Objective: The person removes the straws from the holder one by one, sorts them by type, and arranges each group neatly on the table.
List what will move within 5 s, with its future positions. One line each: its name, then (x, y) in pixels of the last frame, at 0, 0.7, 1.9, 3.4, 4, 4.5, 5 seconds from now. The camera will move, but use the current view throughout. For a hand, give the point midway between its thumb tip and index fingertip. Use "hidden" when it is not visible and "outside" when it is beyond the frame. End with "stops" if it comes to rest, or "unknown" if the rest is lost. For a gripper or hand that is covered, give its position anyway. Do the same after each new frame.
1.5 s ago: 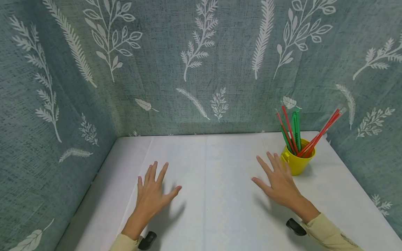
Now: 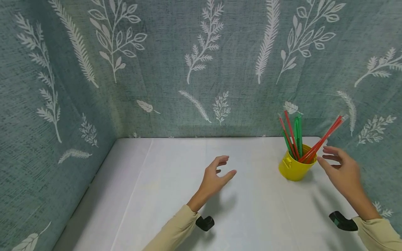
red wrapped straw: (288, 137) (288, 137) (288, 137) (289, 134) (283, 128) (275, 129) (274, 142)
left hand: (227, 163) (250, 158) (275, 133) (278, 113) (267, 103) (259, 102) (259, 110)
right hand: (314, 152) (319, 145) (297, 154) stops

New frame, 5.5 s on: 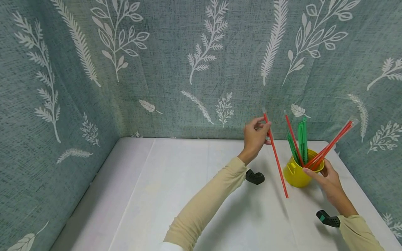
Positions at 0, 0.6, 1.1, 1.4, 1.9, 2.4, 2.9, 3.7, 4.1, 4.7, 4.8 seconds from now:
red wrapped straw: (276, 155) (273, 164) (271, 169) (271, 172) (272, 177) (271, 182) (271, 187) stops
left hand: (263, 120) (260, 129) (259, 136) (260, 139) (260, 145) (258, 149) (257, 154) (264, 152) (270, 143) (276, 129) (276, 126)

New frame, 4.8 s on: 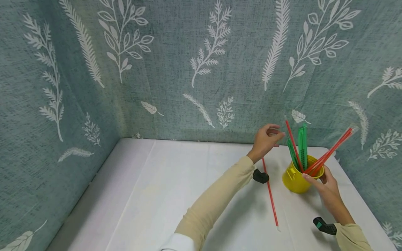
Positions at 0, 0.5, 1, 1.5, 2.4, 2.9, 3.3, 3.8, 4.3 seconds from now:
red wrapped straw: (295, 146) (295, 146) (299, 146) (297, 144) (293, 124) (292, 121) (287, 124) (279, 140) (273, 153)
left hand: (277, 130) (283, 125) (289, 128) (285, 125) (274, 101) (272, 95) (266, 95) (260, 105) (258, 116)

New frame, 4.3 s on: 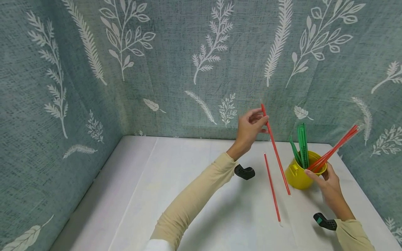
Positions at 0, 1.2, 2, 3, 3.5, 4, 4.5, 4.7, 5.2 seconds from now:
red wrapped straw: (276, 149) (265, 167) (261, 177) (258, 183) stops
left hand: (260, 113) (254, 136) (251, 149) (250, 155) (254, 147) (265, 133) (277, 125) (283, 125) (298, 125)

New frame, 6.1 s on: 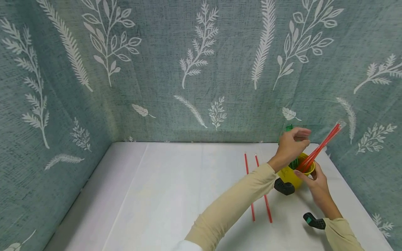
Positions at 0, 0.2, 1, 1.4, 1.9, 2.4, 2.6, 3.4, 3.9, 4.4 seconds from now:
red wrapped straw: hidden hidden (323, 152) (324, 156) (318, 154) (311, 141) (306, 137) (286, 123) (268, 131) (260, 142)
left hand: (304, 136) (304, 139) (313, 152) (314, 158) (310, 157) (306, 143) (301, 138) (283, 120) (266, 127) (257, 136)

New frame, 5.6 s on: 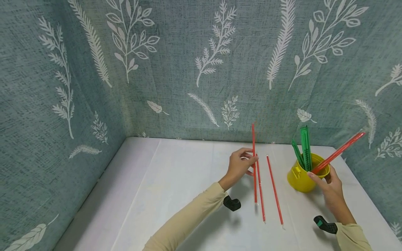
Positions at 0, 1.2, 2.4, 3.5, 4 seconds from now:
red wrapped straw: (254, 164) (250, 185) stops
left hand: (251, 154) (246, 174) (256, 163) (296, 151) (305, 152)

